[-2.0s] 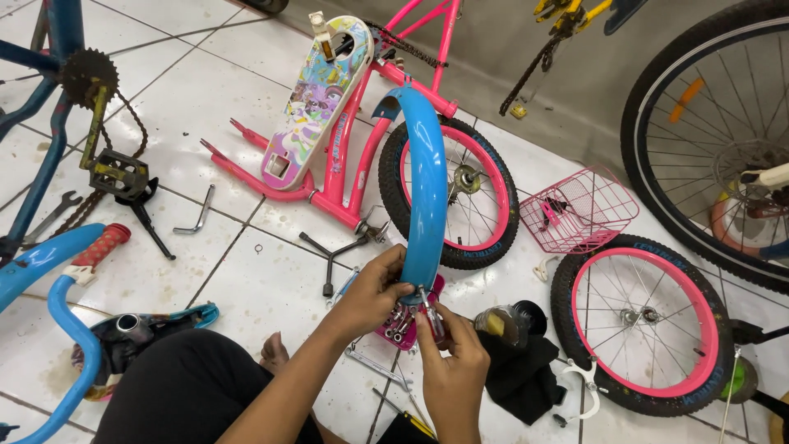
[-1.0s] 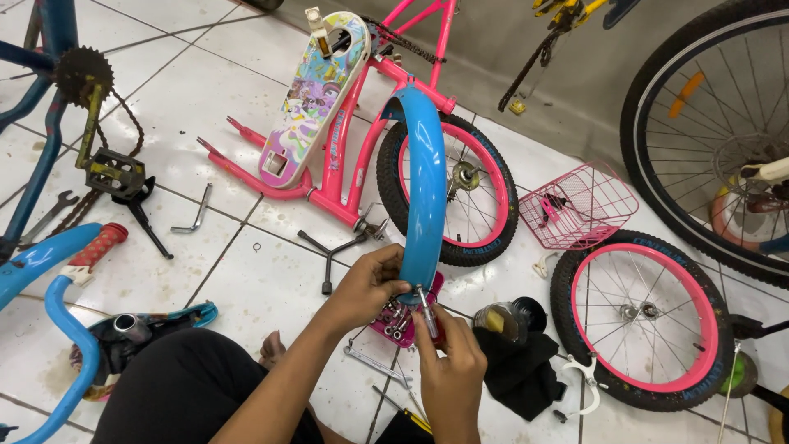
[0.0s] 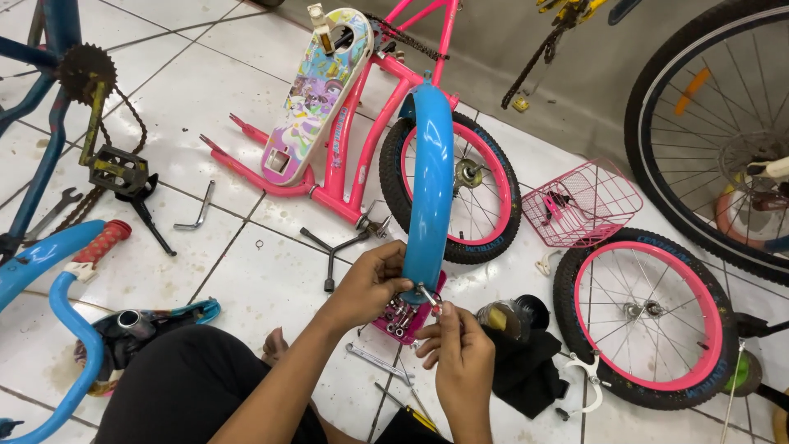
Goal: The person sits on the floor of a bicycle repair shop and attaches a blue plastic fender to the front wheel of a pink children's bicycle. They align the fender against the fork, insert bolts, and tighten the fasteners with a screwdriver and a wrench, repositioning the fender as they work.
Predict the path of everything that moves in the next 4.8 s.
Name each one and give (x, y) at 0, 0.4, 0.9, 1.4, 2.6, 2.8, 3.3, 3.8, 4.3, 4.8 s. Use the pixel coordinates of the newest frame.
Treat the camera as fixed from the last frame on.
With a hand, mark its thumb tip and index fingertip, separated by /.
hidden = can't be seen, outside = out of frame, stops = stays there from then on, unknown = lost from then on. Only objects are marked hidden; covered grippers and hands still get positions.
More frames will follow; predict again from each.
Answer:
blue plastic fender: (433, 175) (431, 175) (432, 177) (411, 182) (416, 170) (415, 169) (412, 166) (411, 172) (417, 176) (417, 176)
red-handled screwdriver: (435, 306) (432, 321) (430, 309) (434, 316) (433, 315) (431, 315) (440, 317) (445, 316) (428, 325) (431, 310)
right hand: (443, 309)/(429, 311) (419, 324)/(431, 316) (430, 311)/(428, 316) (421, 321)/(429, 300) (424, 327)/(437, 306) (420, 323)/(433, 307) (430, 316)/(431, 310) (435, 313)/(436, 308) (415, 321)/(426, 322) (433, 308)/(416, 314)

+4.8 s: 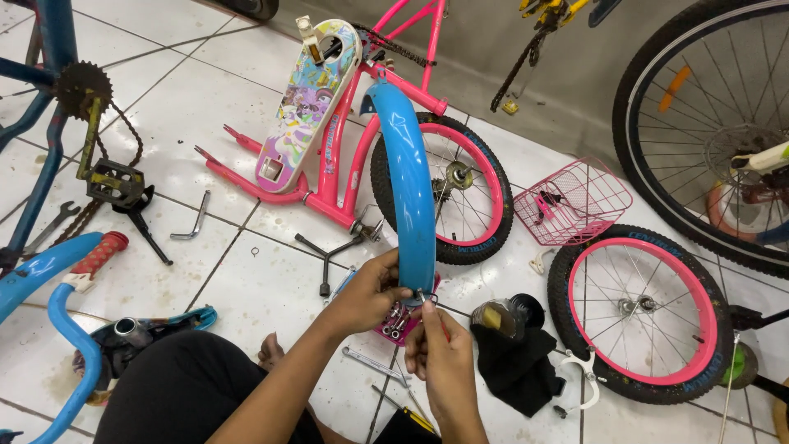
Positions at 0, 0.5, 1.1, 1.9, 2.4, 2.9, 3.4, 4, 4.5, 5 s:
blue plastic fender: (409, 176) (392, 196) (388, 197) (405, 171) (420, 178) (405, 184) (394, 184) stops
red-handled screwdriver: (425, 308) (428, 319) (420, 320) (423, 323) (424, 334) (423, 313) (434, 316) stops
left hand: (400, 298)/(425, 258) (414, 280)/(418, 234) (400, 253)/(431, 260) (415, 268)/(434, 266) (419, 271)/(443, 276) (415, 262)/(439, 267) (403, 250)/(425, 254) (403, 245)/(422, 258) (409, 248)/(424, 264) (414, 251)/(419, 277)
right hand: (428, 306)/(411, 313) (417, 317)/(428, 307) (411, 323)/(422, 314) (410, 312)/(409, 313) (412, 324)/(417, 328) (423, 311)/(425, 318) (423, 320)/(424, 306) (421, 328)/(425, 298) stops

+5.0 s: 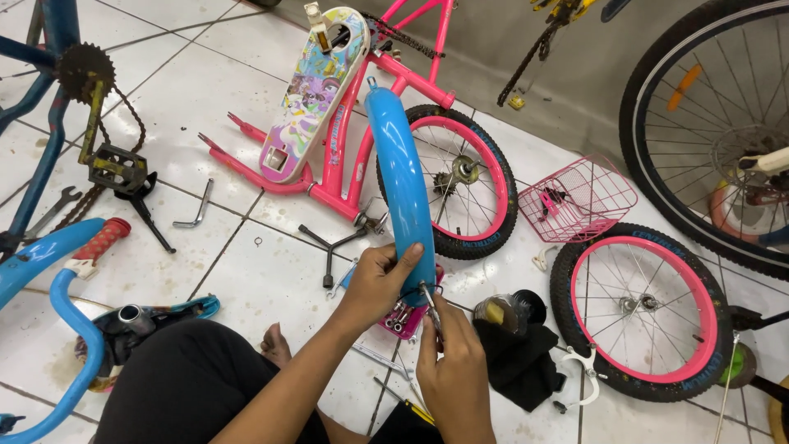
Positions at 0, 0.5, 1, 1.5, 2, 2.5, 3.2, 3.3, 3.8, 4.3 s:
blue plastic fender: (402, 181) (414, 182) (398, 183) (397, 192) (395, 185) (382, 197) (395, 195) (393, 196) (398, 190) (410, 173)
left hand: (420, 251)/(425, 276) (432, 267)/(440, 282) (421, 259)/(433, 270) (423, 260)/(433, 276) (430, 281)/(437, 272) (427, 276)/(434, 272) (425, 282)/(434, 273) (424, 283)/(435, 273) (431, 290)/(437, 281) (435, 296)/(440, 288)
right hand: (428, 327)/(434, 300) (434, 319)/(439, 303) (422, 322)/(426, 301) (428, 324)/(455, 290) (416, 310)/(417, 319) (427, 308)/(436, 306) (429, 321)/(442, 307) (429, 321)/(441, 310) (431, 326)/(443, 310) (426, 329)/(438, 313)

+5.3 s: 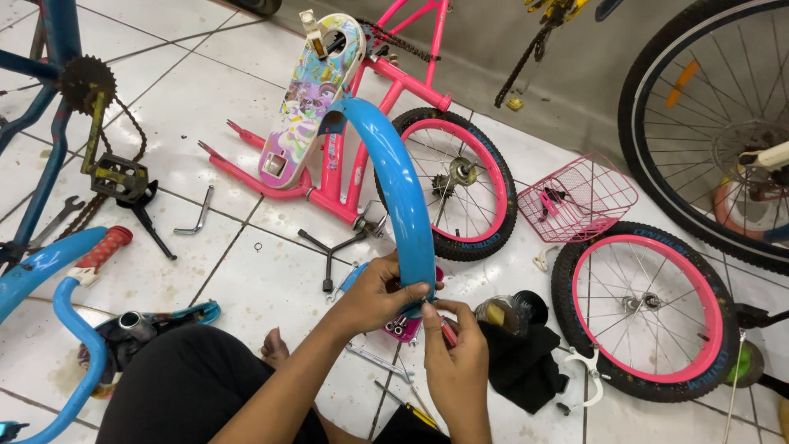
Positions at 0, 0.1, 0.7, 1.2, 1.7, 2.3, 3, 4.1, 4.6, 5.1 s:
blue plastic fender: (402, 183) (400, 185) (404, 177) (404, 174) (409, 167) (418, 170) (393, 190) (426, 197) (458, 194) (442, 201)
red-handled screwdriver: (445, 329) (440, 328) (432, 319) (428, 326) (437, 328) (440, 335) (480, 323) (440, 322) (426, 326) (432, 324)
left hand: (430, 292)/(431, 291) (429, 293)/(429, 292) (428, 293)/(428, 290) (422, 289)/(432, 280) (424, 291)/(433, 280) (427, 294)/(437, 284) (411, 263)/(416, 257) (402, 295)/(415, 213) (395, 293)/(425, 220) (395, 293)/(420, 217)
right hand: (426, 314)/(431, 307) (426, 324)/(432, 311) (432, 312)/(416, 322) (410, 317)/(415, 322) (421, 308)/(412, 314) (429, 309)/(407, 328) (457, 307)/(451, 314) (416, 312)/(422, 309) (407, 315)/(412, 315) (410, 312)/(414, 313)

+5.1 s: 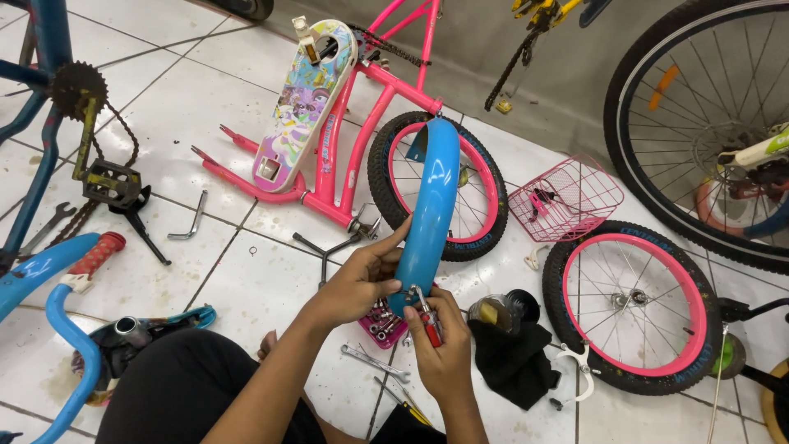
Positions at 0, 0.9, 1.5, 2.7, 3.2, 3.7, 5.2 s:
red-handled screwdriver: (428, 322) (454, 316) (440, 319) (457, 312) (459, 314) (458, 314) (447, 328)
left hand: (391, 293)/(415, 217) (421, 279)/(421, 288) (412, 259)/(417, 259) (424, 266)/(426, 266) (421, 270)/(421, 270) (421, 271)/(424, 269) (423, 299)/(431, 265)
right hand: (406, 311)/(410, 311) (431, 306)/(429, 294) (419, 310)/(426, 301) (432, 297)/(440, 295) (438, 300)/(444, 298) (438, 299)/(445, 297) (435, 328)/(442, 319)

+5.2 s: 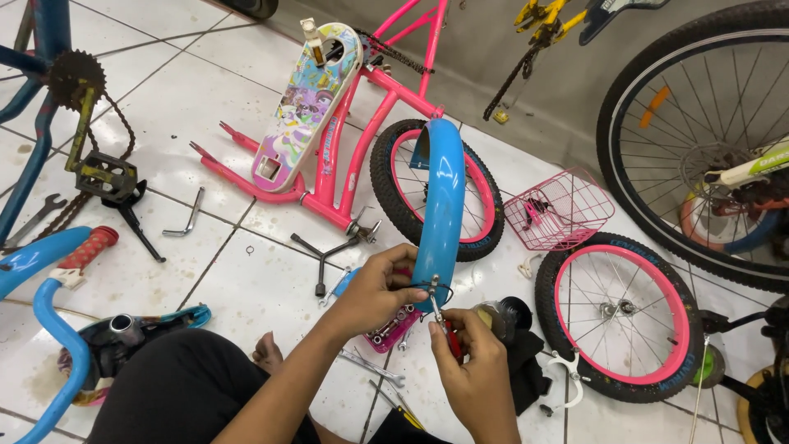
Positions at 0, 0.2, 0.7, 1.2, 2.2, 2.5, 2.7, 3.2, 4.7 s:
red-handled screwdriver: (445, 329) (446, 328) (450, 325) (438, 309) (439, 320) (442, 313) (432, 313) (437, 317) (440, 323)
right hand: (434, 329)/(440, 321) (435, 327)/(440, 320) (435, 327)/(450, 317) (428, 322)/(433, 303) (427, 325)/(433, 307) (426, 313)/(440, 303) (422, 333)/(433, 299) (430, 324)/(438, 305) (431, 326)/(435, 309)

